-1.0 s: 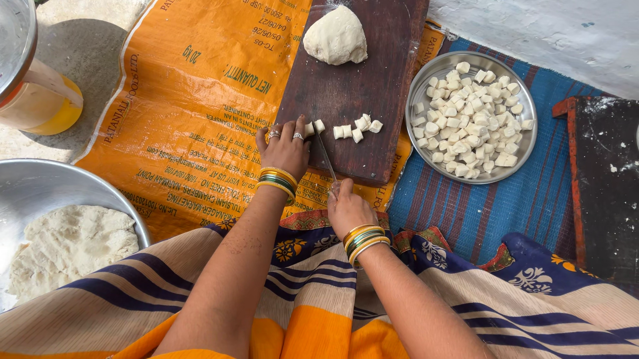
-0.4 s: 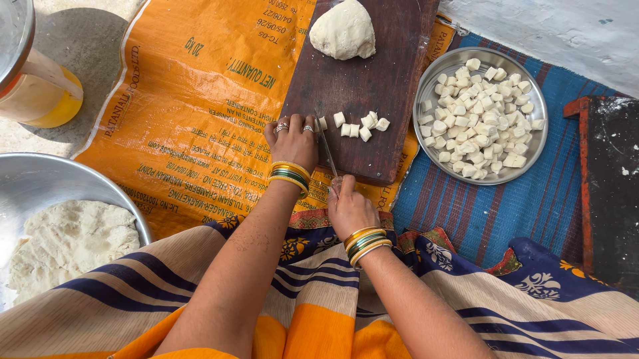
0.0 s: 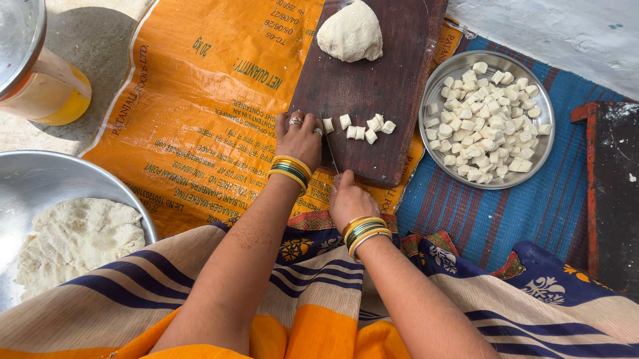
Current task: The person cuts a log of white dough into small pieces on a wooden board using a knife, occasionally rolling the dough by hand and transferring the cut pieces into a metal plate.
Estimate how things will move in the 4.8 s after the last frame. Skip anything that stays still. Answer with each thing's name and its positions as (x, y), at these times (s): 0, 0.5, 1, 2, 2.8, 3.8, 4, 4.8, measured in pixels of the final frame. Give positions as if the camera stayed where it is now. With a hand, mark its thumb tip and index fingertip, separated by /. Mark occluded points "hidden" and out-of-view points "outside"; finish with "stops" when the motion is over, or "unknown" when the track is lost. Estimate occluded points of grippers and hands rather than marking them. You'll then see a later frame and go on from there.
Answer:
left hand: (313, 137)/(315, 124) (335, 124)/(337, 117) (344, 122)/(343, 124) (394, 96)/(400, 94) (285, 104)/(283, 103) (315, 132)/(317, 121) (313, 134)/(318, 120) (305, 137)/(310, 131)

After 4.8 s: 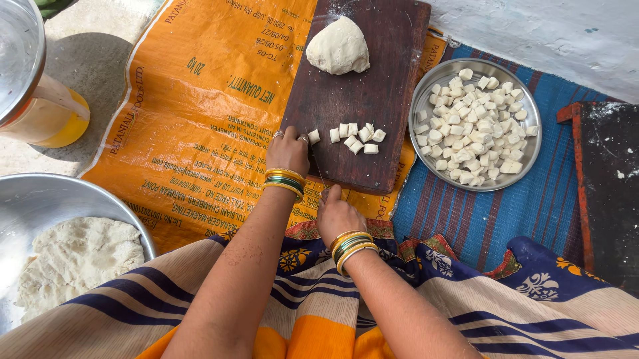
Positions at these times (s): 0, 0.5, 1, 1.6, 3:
steel kitchen knife: (318, 169) (401, 137) (409, 128) stops
handful of small white dough pieces: (356, 137) (356, 137) (379, 124) (377, 123) (458, 94)
left hand: (298, 149)/(303, 143) (337, 145)/(322, 111) (373, 133)/(367, 118) (384, 153)/(366, 116) (453, 93)/(466, 100)
right hand: (321, 202)/(335, 197) (379, 162)/(381, 166) (395, 149)/(388, 154) (396, 144)/(384, 153) (393, 152)/(386, 166)

